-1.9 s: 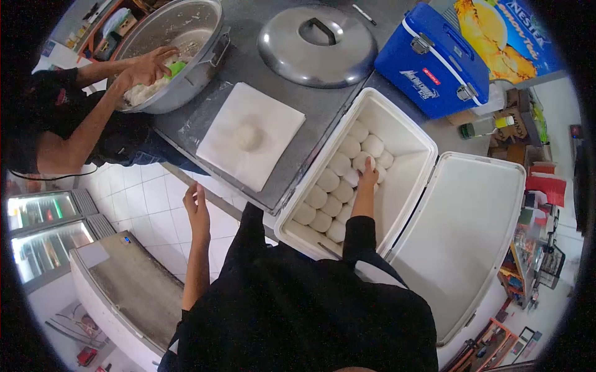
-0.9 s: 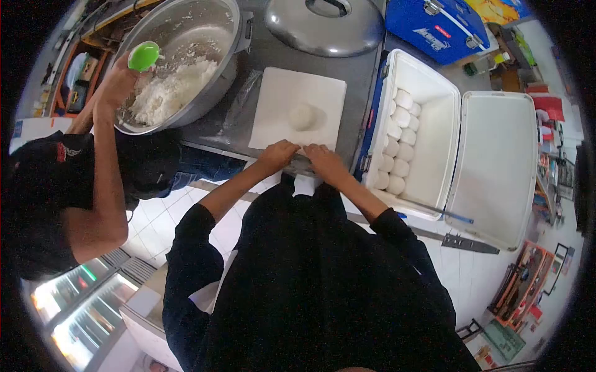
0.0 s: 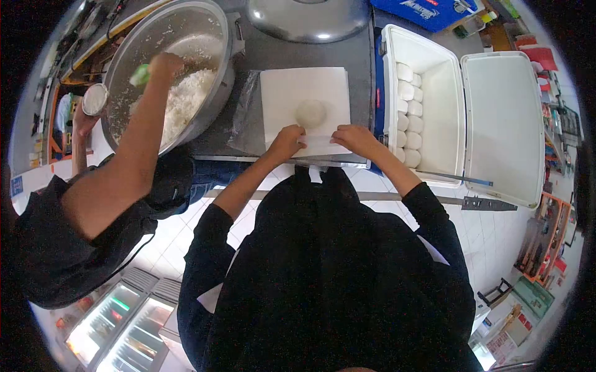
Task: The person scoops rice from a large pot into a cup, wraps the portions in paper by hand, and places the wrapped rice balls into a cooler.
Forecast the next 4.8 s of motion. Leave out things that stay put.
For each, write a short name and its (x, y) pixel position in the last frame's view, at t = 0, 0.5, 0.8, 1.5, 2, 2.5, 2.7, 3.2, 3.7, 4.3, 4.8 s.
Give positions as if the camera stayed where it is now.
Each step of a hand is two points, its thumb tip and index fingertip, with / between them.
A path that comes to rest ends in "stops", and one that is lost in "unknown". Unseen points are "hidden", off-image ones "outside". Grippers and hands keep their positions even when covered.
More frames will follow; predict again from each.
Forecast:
white rice ball: (310, 113) (310, 113) hidden hidden hidden hidden hidden (310, 108) (311, 102) (312, 109) (348, 93)
white wrapping paper sheet: (305, 109) (306, 106) (305, 104) (307, 101) (310, 89) (316, 97) (316, 105) (310, 108) (311, 103) (312, 110) hidden
left hand: (305, 147)/(303, 136) (278, 130)/(277, 129) (275, 108)/(271, 105) (313, 133)/(323, 115) (311, 79)/(315, 58) (308, 101)/(310, 98) (307, 114)/(312, 108) (294, 125)/(298, 114) (294, 107)/(296, 96) (295, 117)/(296, 111) (336, 107)/(339, 99)
right hand: (336, 143)/(336, 139) (341, 122)/(342, 120) (337, 108)/(340, 113) (346, 101)/(350, 96) (342, 78)/(346, 56) (334, 92)/(328, 80) (349, 104)/(340, 97) (327, 127)/(324, 112) (327, 104)/(326, 93) (326, 126)/(324, 116) (340, 99)/(361, 79)

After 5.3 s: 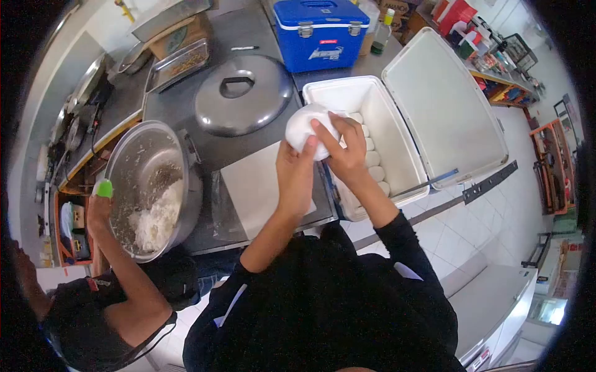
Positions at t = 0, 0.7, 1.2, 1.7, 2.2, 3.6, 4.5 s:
white rice ball: (310, 131) (402, 98) (365, 148) (353, 144) stops
left hand: (309, 137)/(308, 125) (385, 107)/(381, 106) (334, 124)/(327, 119) (288, 206)/(288, 203) (282, 223)/(281, 211) (273, 221)/(271, 218) (246, 202)/(238, 196)
right hand: (322, 138)/(317, 120) (385, 121)/(390, 106) (363, 143)/(363, 148) (349, 139)/(353, 145) (345, 109)/(347, 99) (296, 207)/(294, 202) (287, 178)/(293, 177)

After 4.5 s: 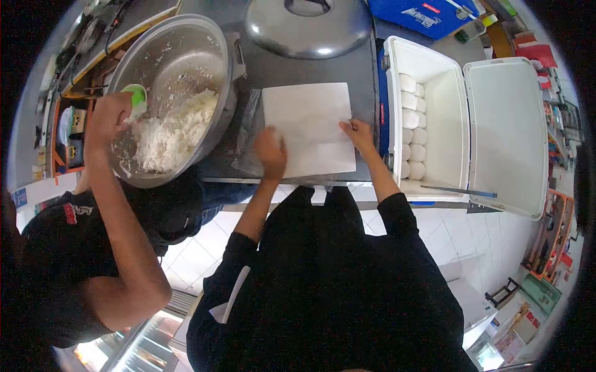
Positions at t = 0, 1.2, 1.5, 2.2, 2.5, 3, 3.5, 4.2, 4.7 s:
white rice ball: hidden hidden hidden (313, 129) (313, 125) (316, 128) (314, 135) (399, 111) (470, 128)
white wrapping paper sheet: (307, 121) (311, 111) (317, 127) (313, 129) (314, 126) (317, 129) (313, 135) hidden hidden
left hand: (287, 137)/(280, 128) (308, 99)/(307, 97) (311, 129)/(315, 124) (297, 149)/(299, 136) (297, 132)/(296, 118) (299, 139)/(300, 134) (301, 139)/(297, 124) (381, 119)/(379, 107) (458, 107)/(458, 103)
right hand: (339, 124)/(343, 125) (326, 136)/(321, 124) (319, 148)/(314, 136) (332, 145)/(329, 132) (331, 130)/(329, 121) (333, 131)/(327, 124) (319, 152)/(316, 130) (389, 119)/(415, 99) (466, 137)/(475, 116)

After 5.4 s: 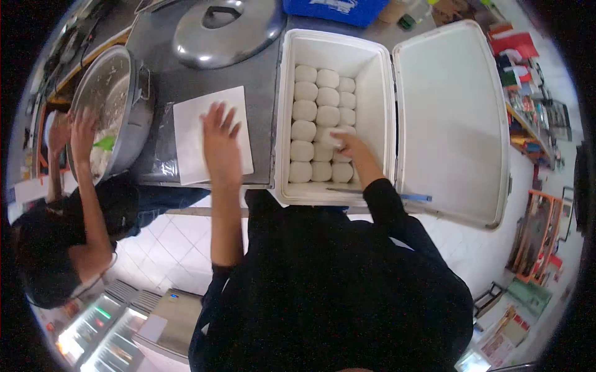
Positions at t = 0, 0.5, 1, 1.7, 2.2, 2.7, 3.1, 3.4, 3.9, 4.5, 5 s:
white wrapping paper sheet: (210, 135) (210, 135) (210, 135) (209, 135) (217, 124) (215, 134) (211, 124) (207, 118) (209, 128) (217, 131) (217, 133)
left hand: (201, 120)/(217, 102) (223, 173)/(210, 160) (211, 182)/(215, 169) (209, 170)/(207, 164) (183, 136)/(184, 135) (212, 155)/(211, 135) (211, 150)/(211, 130) (199, 117)/(188, 96) (195, 128)/(198, 123) (197, 132)/(201, 126) (197, 150)/(198, 141)
right hand: (331, 131)/(333, 128) (328, 147)/(323, 132) (229, 168)/(220, 154) (235, 164)/(233, 158) (240, 122)/(244, 124) (245, 136)/(252, 136) (236, 104)/(242, 97) (218, 95)/(222, 70) (207, 135)/(199, 123) (227, 120)/(218, 117) (227, 143)/(223, 132)

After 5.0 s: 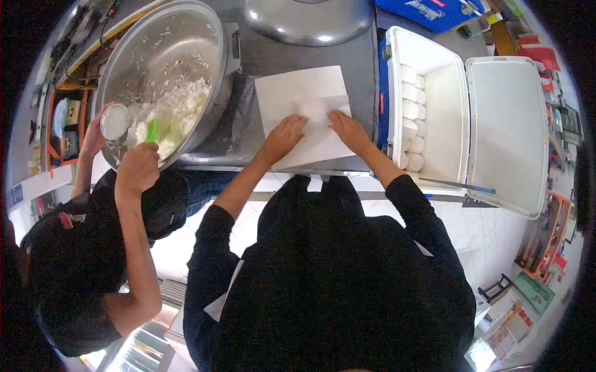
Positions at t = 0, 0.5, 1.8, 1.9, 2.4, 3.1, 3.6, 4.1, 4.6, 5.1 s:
white rice ball: (316, 115) (312, 110) (333, 116) (352, 113) (406, 127) (475, 142) (415, 150) (406, 145) stops
left hand: (303, 132)/(305, 122) (293, 114)/(292, 104) (321, 127)/(320, 123) (340, 124)/(341, 119) (399, 118)/(393, 108) (466, 131)/(457, 121) (365, 108)/(362, 96) (325, 142)/(331, 134) (356, 170)/(354, 153) (310, 169)/(317, 158)
right hand: (331, 128)/(328, 116) (331, 105)/(327, 94) (325, 126)/(342, 106) (337, 117)/(359, 102) (407, 126)/(413, 113) (466, 146)/(469, 130) (411, 147)/(408, 144) (404, 139)/(401, 142) (409, 133)/(415, 135) (338, 167)/(333, 151)

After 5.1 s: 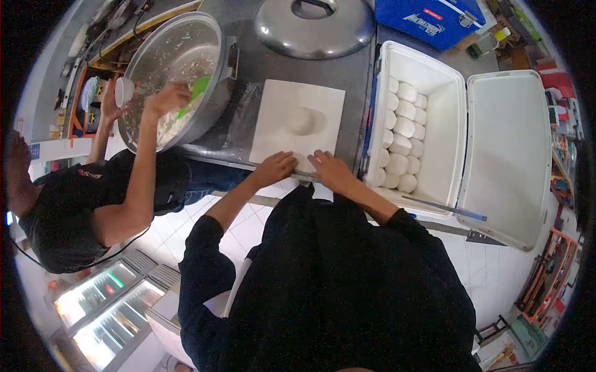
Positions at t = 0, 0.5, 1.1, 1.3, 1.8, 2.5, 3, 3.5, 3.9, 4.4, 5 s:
white wrapping paper sheet: (298, 124) (300, 124) (300, 125) (300, 124) (300, 123) (301, 119) (304, 115) (303, 113) (302, 108) (308, 110) (309, 121)
left hand: (290, 172)/(297, 162) (291, 165)/(294, 161) (293, 164)/(296, 158) (295, 160)/(297, 156) (297, 159)/(297, 153) (283, 152)/(282, 147) (270, 114)/(265, 110) (302, 133)/(307, 113) (301, 125)/(298, 99) (296, 104)/(300, 100) (295, 134)/(301, 115)
right hand: (314, 173)/(311, 156) (312, 173)/(311, 162) (313, 162)/(312, 158) (313, 160)/(313, 157) (313, 158)/(316, 157) (317, 154)/(318, 151) (324, 121)/(330, 117) (335, 130)/(337, 128) (326, 89)/(337, 69) (291, 139)/(291, 123) (328, 125)/(322, 113)

